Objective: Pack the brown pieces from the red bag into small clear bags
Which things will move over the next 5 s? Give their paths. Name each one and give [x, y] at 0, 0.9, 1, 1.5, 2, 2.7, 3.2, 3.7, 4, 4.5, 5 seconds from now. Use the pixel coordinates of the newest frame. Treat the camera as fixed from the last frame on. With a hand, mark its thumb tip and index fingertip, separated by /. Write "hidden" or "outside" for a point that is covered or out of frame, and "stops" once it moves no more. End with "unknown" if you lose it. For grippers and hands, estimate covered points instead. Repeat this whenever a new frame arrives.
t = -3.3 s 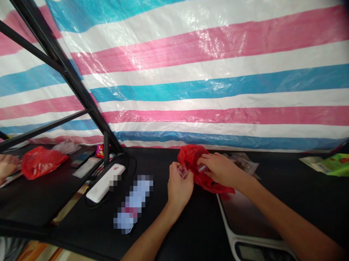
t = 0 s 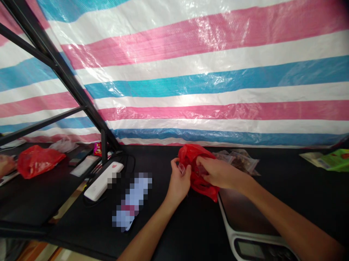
red plastic bag: [197, 168] [199, 169] [199, 170] [199, 170] [197, 168] [198, 169] [205, 170] [199, 169] [194, 162] [188, 163] [188, 163]
small clear zip bag: [182, 169] [182, 169] [182, 169] [180, 168] [179, 167] [180, 167] [187, 171] [181, 168] [176, 166] [184, 168] [200, 159]
small clear plastic cup: [201, 170] [203, 167] [201, 170] [202, 171] [200, 173] [201, 169] [193, 166] [200, 160] hidden hidden hidden
left hand: [192, 167]/[182, 160] [195, 176]/[184, 160] [196, 176]/[185, 159] [193, 173]/[185, 161] [189, 174]/[184, 160] [191, 170]/[182, 156] [195, 172]/[194, 164] [187, 166]/[184, 159] [181, 162]/[178, 158] [195, 171]/[183, 156] [204, 177]/[188, 151]
right hand: [206, 174]/[201, 170] [206, 172]/[202, 167] [205, 174]/[201, 169] [206, 177]/[202, 172] [203, 178]/[199, 172] [202, 173]/[200, 170] [197, 169]/[187, 164] [201, 163]/[193, 160] [200, 162]/[193, 156] [191, 178]/[192, 179] [211, 155]/[210, 158]

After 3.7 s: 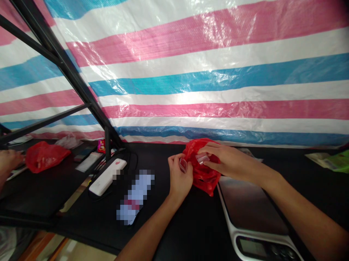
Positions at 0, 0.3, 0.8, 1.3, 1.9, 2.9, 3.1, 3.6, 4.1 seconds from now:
red plastic bag: [202, 167] [196, 160] [191, 161] stops
small clear zip bag: [184, 165] [178, 164] [186, 166] [202, 157] [244, 193] [245, 196] [245, 196] [218, 188] [220, 183]
left hand: [189, 164]/[186, 157] [184, 159]/[181, 155] [197, 169]/[185, 154] [207, 174]/[191, 149] [206, 174]/[205, 163] [200, 172]/[207, 175] [204, 173]/[209, 172] [209, 174]/[210, 180] [211, 176]/[209, 182]
right hand: [203, 161]/[196, 157] [202, 160]/[195, 154] [193, 175]/[195, 177] [214, 153]/[213, 156] [242, 170]/[237, 171] [239, 171]/[235, 173] [236, 175]/[240, 179] [222, 182]/[214, 172] [224, 171]/[220, 164]

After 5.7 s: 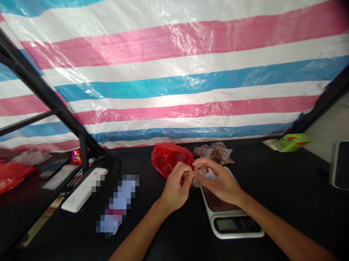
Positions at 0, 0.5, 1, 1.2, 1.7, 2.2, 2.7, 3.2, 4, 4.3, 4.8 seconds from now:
red plastic bag: [171, 159] [171, 159] [175, 167] [172, 168] [175, 169] [173, 168] [173, 172] [173, 173] [174, 173] [170, 172] [163, 170]
small clear zip bag: [197, 178] [221, 152] [235, 151] stops
small clear plastic cup: hidden hidden hidden hidden hidden hidden [179, 163] [182, 166] [188, 148] [181, 152] [181, 152]
small clear zip bag: hidden hidden hidden hidden hidden hidden hidden hidden hidden [200, 154] [206, 145]
left hand: [193, 173]/[194, 176] [181, 166]/[186, 167] [176, 168]/[180, 161] [176, 169]/[178, 160] [177, 170]/[178, 158] [177, 173]/[176, 156] [177, 173]/[174, 156] [166, 167]/[169, 160] [170, 165]/[173, 159] [169, 169]/[169, 163] [177, 165]/[184, 168]
right hand: [195, 174]/[193, 167] [228, 142]/[230, 138] [206, 164]/[200, 162] [198, 172]/[186, 173] [184, 162]/[174, 158] [188, 165]/[177, 166] [183, 164]/[176, 160] [189, 166]/[178, 166] [193, 152]/[185, 147] [210, 156]/[202, 157] [212, 139]/[208, 140]

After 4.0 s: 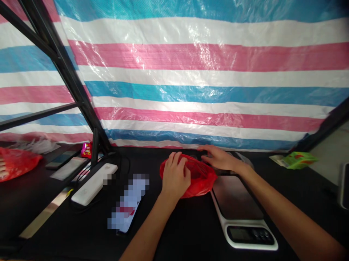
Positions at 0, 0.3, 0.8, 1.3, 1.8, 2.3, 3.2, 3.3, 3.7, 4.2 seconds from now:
red plastic bag: [190, 175] [183, 175] [183, 171] stops
small clear plastic cup: [201, 154] [193, 157] stops
small clear zip bag: hidden [210, 161] [219, 152] [198, 158] [201, 160] [199, 166] [194, 164] [194, 164] [193, 164] [190, 164]
left hand: [182, 168]/[185, 162] [179, 173]/[178, 166] [192, 168]/[198, 172] [204, 168]/[201, 169] [203, 168]/[200, 170] [195, 162]/[195, 169] [181, 162]/[182, 160] [185, 167]/[184, 157] [191, 174]/[188, 157] [188, 172]/[185, 154]
right hand: [204, 158]/[196, 153] [220, 164]/[212, 164] [226, 148]/[221, 148] [205, 170]/[199, 169] [202, 172]/[199, 167] [207, 169]/[204, 166] [205, 166]/[203, 156] [204, 167]/[202, 159] [201, 172]/[196, 163] [204, 171]/[195, 163]

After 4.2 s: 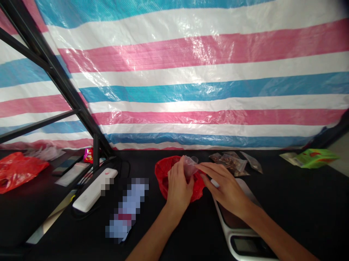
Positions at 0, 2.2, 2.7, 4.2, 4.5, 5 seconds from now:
small clear zip bag: [252, 162] [246, 158] [246, 145] [196, 167] stops
small clear zip bag: [189, 167] [267, 184] stops
left hand: [189, 175]/[184, 156] [207, 185]/[212, 175] [199, 177]/[205, 173] [200, 180]/[203, 184] [202, 182]/[204, 183] [193, 175]/[191, 184]
right hand: [203, 175]/[194, 166] [243, 157]/[244, 159] [253, 145]/[255, 138] [206, 179]/[203, 173] [207, 181]/[203, 170] [212, 176]/[208, 165]

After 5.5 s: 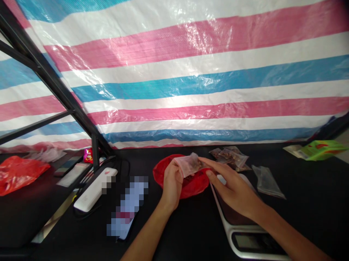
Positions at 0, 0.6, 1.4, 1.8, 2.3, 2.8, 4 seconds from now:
small clear zip bag: [188, 165] [193, 165] [220, 150] [261, 163] stops
small clear zip bag: hidden hidden [218, 167] [218, 167] [218, 167] [221, 166] [217, 159]
left hand: [182, 165]/[188, 162] [193, 177]/[190, 156] [198, 173]/[191, 155] [205, 186]/[212, 174] [204, 193]/[213, 187] [210, 198]/[219, 191] [215, 191]/[216, 179]
right hand: [207, 174]/[198, 160] [206, 176]/[194, 164] [237, 148]/[231, 144] [268, 155]/[263, 157] [225, 177]/[225, 179] [218, 165]/[215, 166] [223, 158]/[222, 164]

